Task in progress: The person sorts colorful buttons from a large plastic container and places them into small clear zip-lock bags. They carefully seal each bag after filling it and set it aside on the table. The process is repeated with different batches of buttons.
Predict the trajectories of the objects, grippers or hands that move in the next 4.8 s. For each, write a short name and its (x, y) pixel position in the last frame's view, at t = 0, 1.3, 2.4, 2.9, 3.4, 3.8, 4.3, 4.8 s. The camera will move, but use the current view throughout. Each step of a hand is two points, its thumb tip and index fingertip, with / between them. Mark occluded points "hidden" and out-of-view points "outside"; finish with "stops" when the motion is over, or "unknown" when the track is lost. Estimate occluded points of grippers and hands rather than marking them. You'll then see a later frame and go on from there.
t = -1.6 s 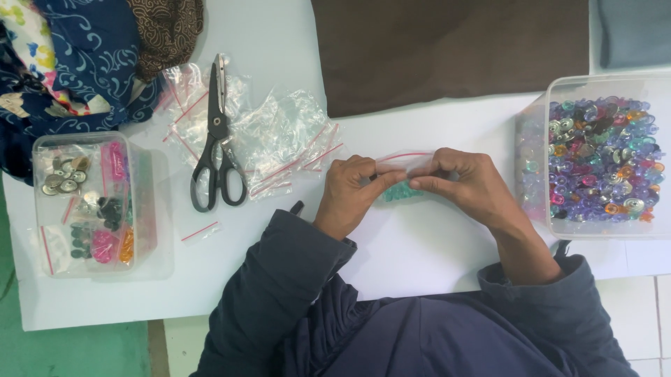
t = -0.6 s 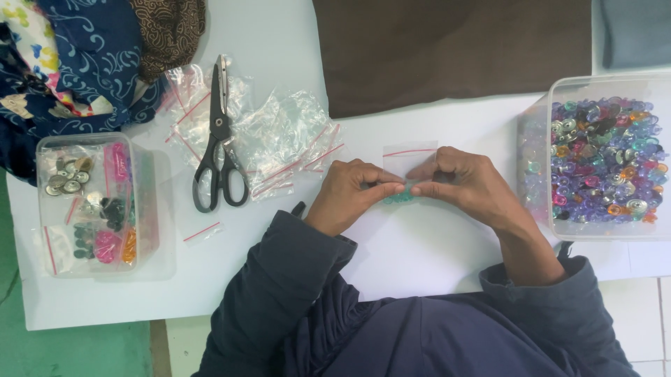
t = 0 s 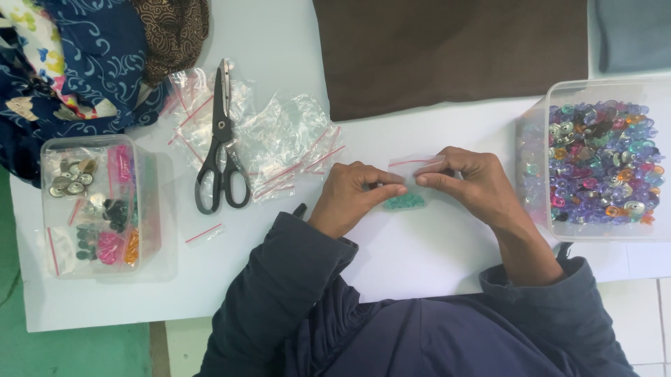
left hand: (405, 190)/(401, 186) (395, 170)/(395, 167) (398, 172)/(398, 167) (407, 181)/(407, 177) (406, 178)/(405, 176) (402, 179)/(402, 177) (405, 184)/(402, 169) (405, 181)/(402, 177)
right hand: (417, 179)/(419, 175) (429, 168)/(430, 161) (423, 174)/(422, 168) (417, 176)/(415, 172) (408, 187)/(407, 181) (404, 191)/(403, 179) (397, 191)/(403, 192) (400, 193)/(403, 187)

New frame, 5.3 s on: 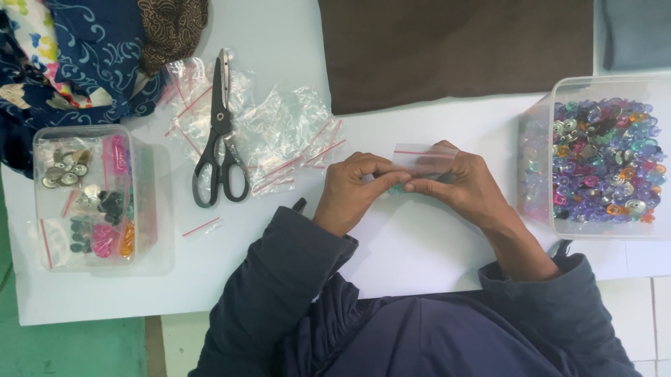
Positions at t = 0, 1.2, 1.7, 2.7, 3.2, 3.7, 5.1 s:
small zip-lock bag of teal buttons: (413, 175) (402, 162) (406, 168) (162, 282) (71, 290) outside (22, 270)
left hand: (406, 177)/(402, 175) (417, 180)/(406, 179) (413, 190)/(405, 178) (97, 303)/(91, 300) (13, 302)/(5, 305) outside (92, 276)/(76, 273)
right hand: (400, 185)/(403, 177) (412, 180)/(412, 174) (416, 170)/(411, 166) (183, 278)/(161, 250) (82, 281)/(61, 261) outside (24, 265)/outside

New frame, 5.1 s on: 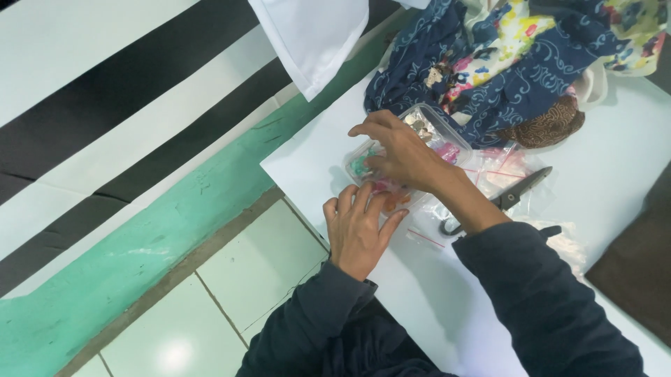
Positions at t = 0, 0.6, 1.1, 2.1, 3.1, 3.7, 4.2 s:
small zip-lock bag of teal buttons: (367, 164) (375, 179) stops
left hand: (405, 213)/(386, 197) (521, 277)/(518, 254) outside outside outside outside outside
right hand: (371, 163)/(352, 135) (611, 230)/(595, 204) outside outside outside outside outside

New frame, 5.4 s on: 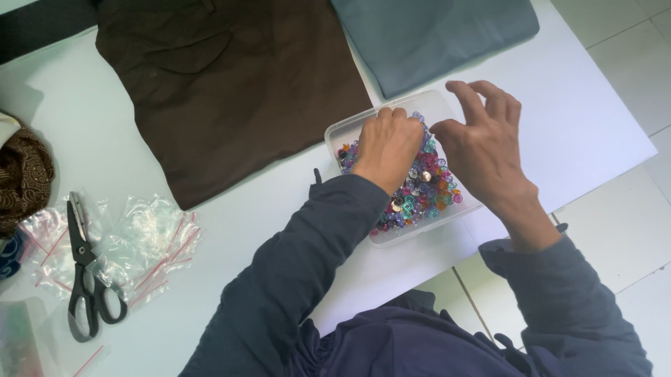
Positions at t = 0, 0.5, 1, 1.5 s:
small orange button: hidden hidden (356, 184) (277, 236)
left hand: (392, 136)/(404, 145) (394, 135)/(404, 139) (342, 187)/(357, 182) (266, 243)/(278, 235)
right hand: (447, 121)/(444, 141) (422, 129)/(430, 138) (365, 181)/(360, 178) (276, 235)/(281, 231)

